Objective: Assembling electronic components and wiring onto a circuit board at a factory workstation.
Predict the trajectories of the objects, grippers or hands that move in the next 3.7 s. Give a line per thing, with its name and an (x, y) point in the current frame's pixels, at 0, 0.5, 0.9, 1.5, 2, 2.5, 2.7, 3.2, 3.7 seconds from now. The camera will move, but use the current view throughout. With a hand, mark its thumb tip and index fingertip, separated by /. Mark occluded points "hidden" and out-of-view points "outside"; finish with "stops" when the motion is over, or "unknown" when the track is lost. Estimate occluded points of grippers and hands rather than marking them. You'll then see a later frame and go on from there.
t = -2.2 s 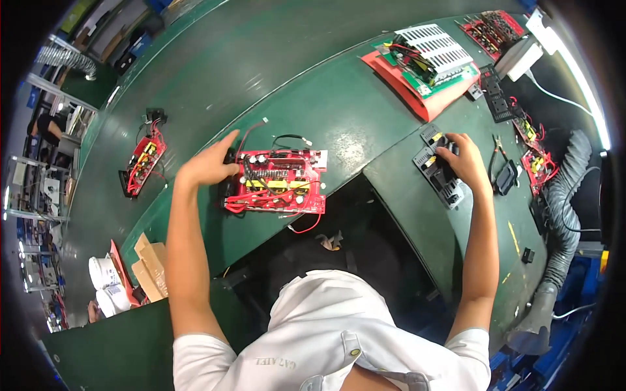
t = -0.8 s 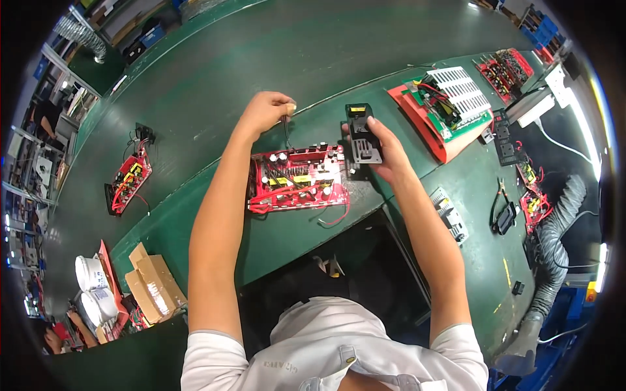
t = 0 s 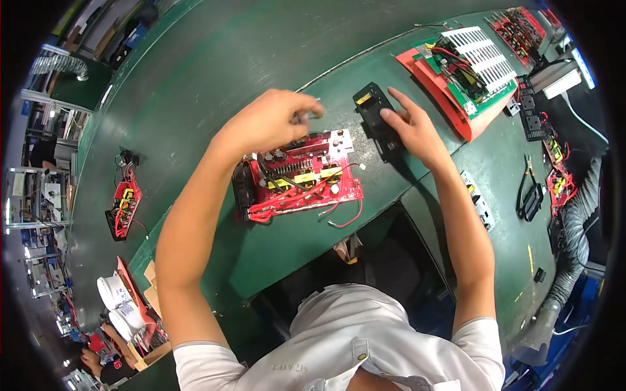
black socket end panel: (379, 121) (404, 115) (404, 115) (386, 114) (390, 125) (406, 116) (405, 118) (395, 130) (397, 121)
left hand: (304, 128)/(319, 112) (312, 128)/(325, 101) (347, 127)/(373, 104) (346, 114)/(347, 105) (350, 113)/(355, 103) (348, 114)/(352, 104) (347, 113)/(352, 103) (348, 117)/(351, 112) (314, 99)/(314, 89)
right hand: (388, 108)/(390, 90) (334, 127)/(335, 121) (355, 123)/(351, 122) (372, 129)/(396, 102) (372, 130)/(381, 108) (375, 127)/(375, 93) (376, 122)/(371, 94) (361, 133)/(375, 94) (369, 125)/(372, 94)

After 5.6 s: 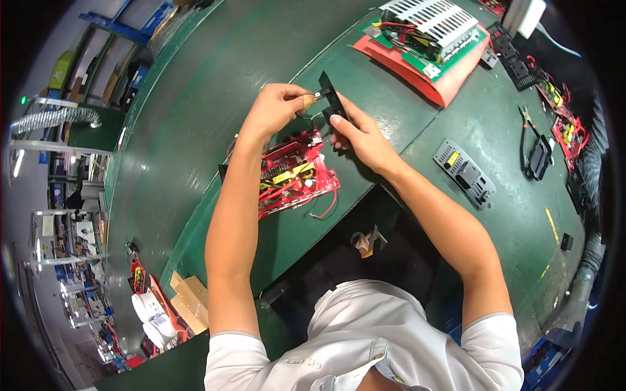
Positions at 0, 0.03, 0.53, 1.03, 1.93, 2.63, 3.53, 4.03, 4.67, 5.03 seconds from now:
black socket end panel: (334, 106) (334, 104) (336, 99) (336, 98) (329, 110) (330, 107) (325, 114) (326, 118) (332, 113) (328, 118)
left hand: (307, 96)/(309, 95) (304, 91)/(305, 90) (263, 108)/(266, 103) (264, 111)/(262, 105) (310, 136)/(311, 132) (276, 137)/(277, 124) (296, 114)/(299, 105) (296, 114)/(298, 103) (306, 108)/(301, 97) (319, 158)/(330, 135)
right hand: (330, 117)/(328, 92) (332, 115)/(329, 92) (336, 108)/(328, 94) (337, 107)/(328, 99) (322, 123)/(325, 101) (327, 118)/(324, 94) (321, 127)/(321, 88) (318, 132)/(318, 92) (325, 123)/(326, 84) (353, 185)/(336, 159)

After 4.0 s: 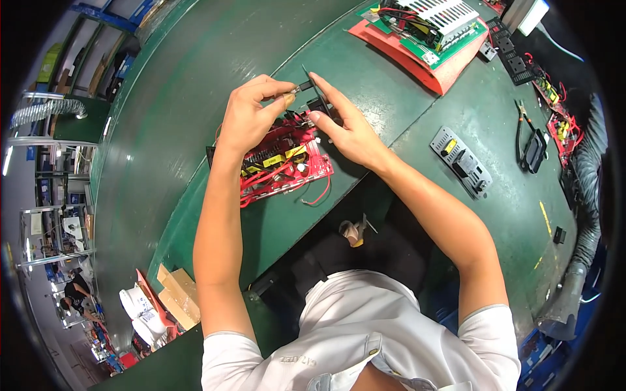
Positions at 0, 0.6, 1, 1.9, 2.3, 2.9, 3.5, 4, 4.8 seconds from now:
left hand: (288, 98)/(291, 87) (299, 92)/(294, 81) (311, 144)/(323, 121) (305, 103)/(307, 93) (300, 98)/(300, 93) (326, 147)/(340, 131) (350, 157)/(356, 145) (339, 153)/(345, 147) (342, 145)/(343, 135)
right hand: (311, 116)/(312, 76) (319, 108)/(321, 68) (347, 171)/(331, 144) (357, 166)/(345, 165) (362, 146)/(361, 143) (355, 158)/(346, 152) (357, 153)/(358, 145) (356, 158)/(354, 159) (358, 139)/(355, 145)

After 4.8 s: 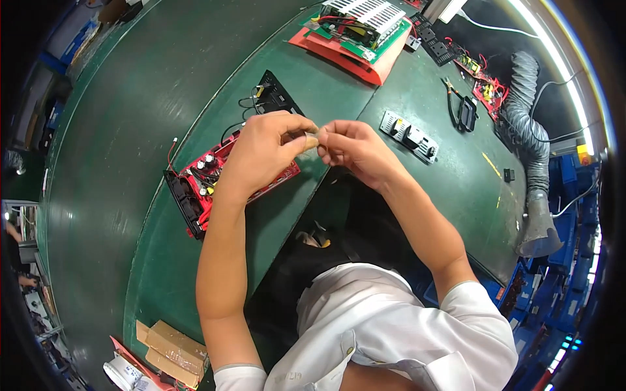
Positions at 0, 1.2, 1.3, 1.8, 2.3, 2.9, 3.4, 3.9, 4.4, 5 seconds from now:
left hand: (309, 140)/(306, 132) (267, 133)/(268, 127) (266, 133)/(265, 127) (269, 131)/(264, 125) (271, 125)/(263, 117) (288, 137)/(284, 109) (288, 151)/(290, 134) (272, 133)/(270, 126) stops
right hand: (320, 133)/(317, 140) (290, 119)/(282, 103) (290, 120)/(281, 103) (290, 120)/(282, 101) (290, 123)/(283, 101) (298, 138)/(294, 134) (301, 140)/(300, 147) (286, 128)/(293, 100) (289, 125)/(282, 106) (290, 128)/(283, 106)

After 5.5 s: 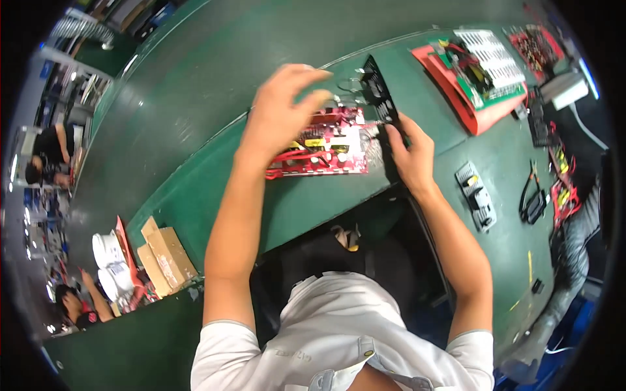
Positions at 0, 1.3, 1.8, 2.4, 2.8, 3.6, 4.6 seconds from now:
black socket end panel: (381, 96) (370, 90) stops
red circuit board with wires: (308, 144) (308, 144) (308, 144) (308, 144) (308, 144) (309, 149) (324, 140)
left hand: (323, 97)/(322, 78) (275, 101)/(276, 102) (255, 95)/(258, 74) (280, 109)/(291, 104) (306, 131)/(313, 121) (318, 138)/(320, 99) (348, 120)/(344, 109)
right hand: (389, 128)/(391, 112) (345, 131)/(331, 125) (367, 147)/(361, 138) (308, 151)/(312, 148) (326, 119)/(328, 115) (321, 105)/(321, 105) (367, 108)/(363, 106)

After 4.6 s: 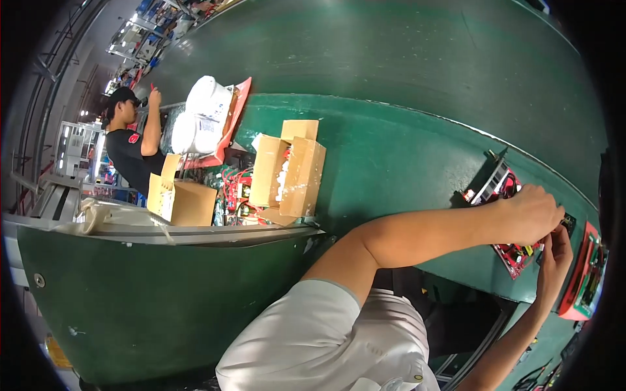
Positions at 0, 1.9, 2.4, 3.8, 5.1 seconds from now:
left hand: (537, 229)/(541, 218) (513, 225)/(514, 219) unknown
right hand: (547, 230)/(545, 225) (528, 225)/(532, 220) (526, 226)/(530, 225) (519, 238)/(526, 224) (524, 243)/(520, 242)

